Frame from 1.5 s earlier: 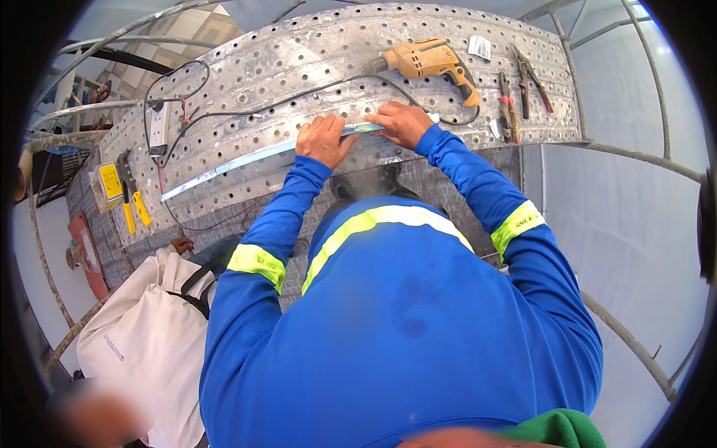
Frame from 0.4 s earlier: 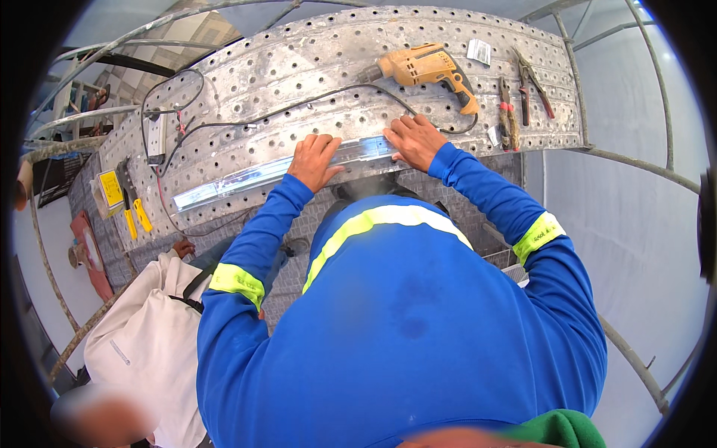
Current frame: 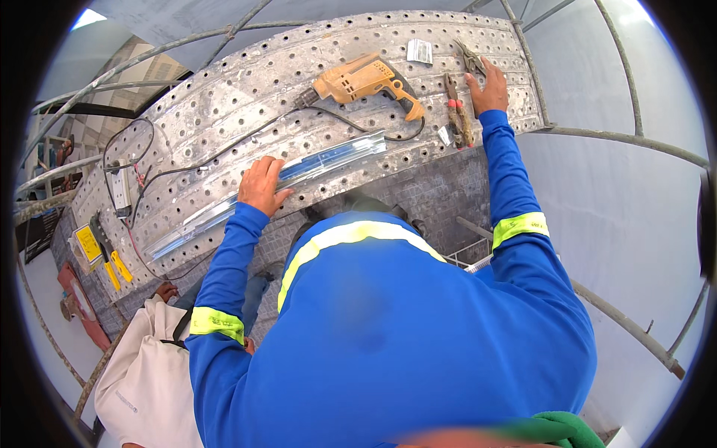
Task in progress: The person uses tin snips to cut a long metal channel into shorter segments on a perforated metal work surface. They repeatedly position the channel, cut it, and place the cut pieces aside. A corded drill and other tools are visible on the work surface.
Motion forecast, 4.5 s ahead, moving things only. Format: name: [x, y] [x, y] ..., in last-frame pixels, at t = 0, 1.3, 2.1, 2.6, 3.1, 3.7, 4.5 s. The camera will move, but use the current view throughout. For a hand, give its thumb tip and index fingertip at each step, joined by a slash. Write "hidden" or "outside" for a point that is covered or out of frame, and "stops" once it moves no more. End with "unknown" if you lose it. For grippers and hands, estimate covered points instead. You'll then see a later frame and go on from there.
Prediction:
tin snips with dark red handles: [479, 72] [330, 220] [320, 211] stops
right hand: [457, 80]/[476, 63] [330, 253]/[330, 242] [319, 245]/[324, 232] [321, 246]/[330, 226] [322, 246]/[330, 223] [321, 247]/[331, 227] [319, 246]/[329, 236]

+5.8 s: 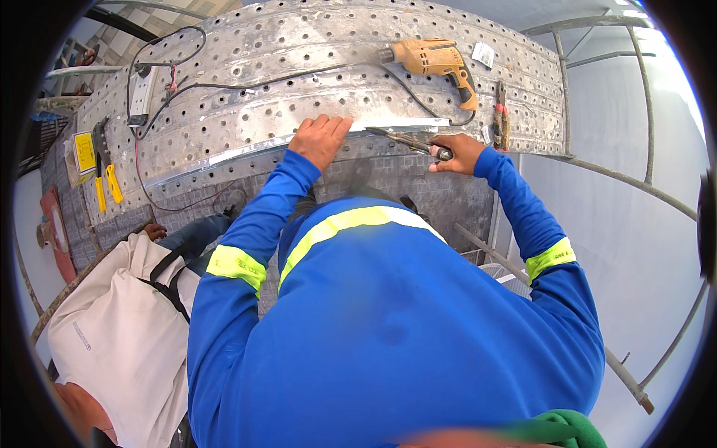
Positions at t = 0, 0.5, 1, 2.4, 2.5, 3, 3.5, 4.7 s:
tin snips with dark red handles: [412, 143] [416, 140] [416, 140] [418, 134] [418, 134] [418, 138] [401, 166] [352, 175]
right hand: [430, 172]/[431, 146] [438, 168]/[438, 147] [440, 165]/[440, 148] [441, 160]/[446, 142] [442, 161]/[446, 142] [441, 164]/[442, 144] [401, 194]/[420, 168] [332, 200]/[351, 195]

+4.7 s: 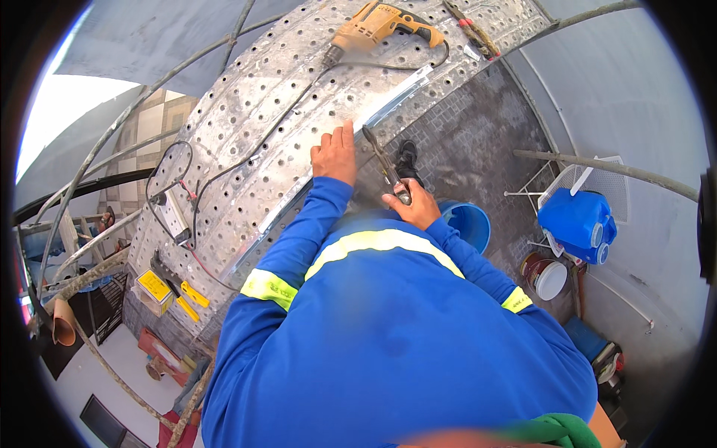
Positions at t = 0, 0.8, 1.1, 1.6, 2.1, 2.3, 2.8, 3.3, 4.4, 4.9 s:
tin snips with dark red handles: [387, 167] [384, 165] [382, 168] [385, 166] [393, 163] [391, 166] [482, 60] [474, 11] [480, 10] [480, 10]
left hand: [349, 149]/[346, 121] [345, 146]/[347, 120] [346, 145]/[347, 121] [346, 144]/[347, 121] [345, 147]/[347, 120] [345, 146]/[348, 120] [350, 148]/[335, 118] [331, 149]/[337, 144] [348, 155]/[335, 126] [350, 153]/[338, 124]
right hand: [383, 199]/[398, 184] [378, 196]/[393, 181] [375, 197]/[386, 188] [378, 193]/[392, 182] [396, 191]/[408, 179] [392, 192]/[400, 185] [472, 84]/[490, 73] [468, 34]/[487, 8] [474, 51]/[472, 23] [467, 41]/[469, 22]

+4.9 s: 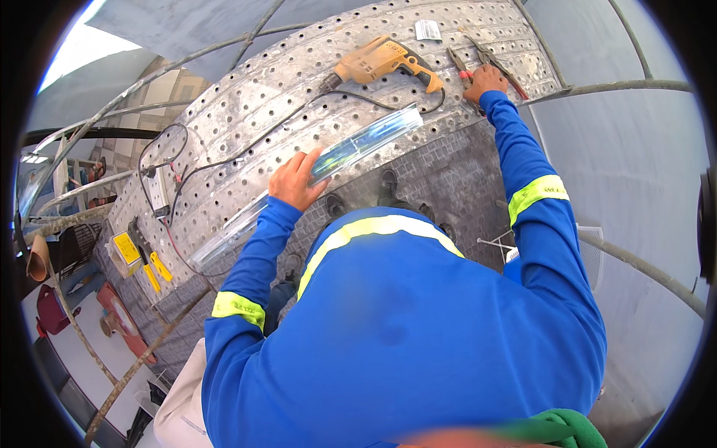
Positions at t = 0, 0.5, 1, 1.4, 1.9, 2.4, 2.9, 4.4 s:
long shiny metal channel: [303, 175] [299, 175] [296, 176] [294, 176] [290, 173] [279, 169] [286, 183] [281, 175]
worn snips with tan handles and red band: [466, 78] [459, 107] [437, 141] [438, 135] [435, 137] [461, 92] [388, 138] [362, 169]
left hand: [325, 177]/[320, 149] [325, 177]/[316, 147] [326, 175]/[318, 148] [324, 175]/[316, 147] [313, 170]/[316, 139] [318, 152]/[314, 129] [324, 169]/[310, 143] [313, 153]/[317, 131]
right hand: [470, 90]/[479, 72] [462, 108]/[454, 98] [443, 139]/[433, 128] [441, 140]/[433, 127] [439, 143]/[434, 129] [459, 109]/[467, 88] [411, 154]/[399, 129] [372, 198]/[366, 173]

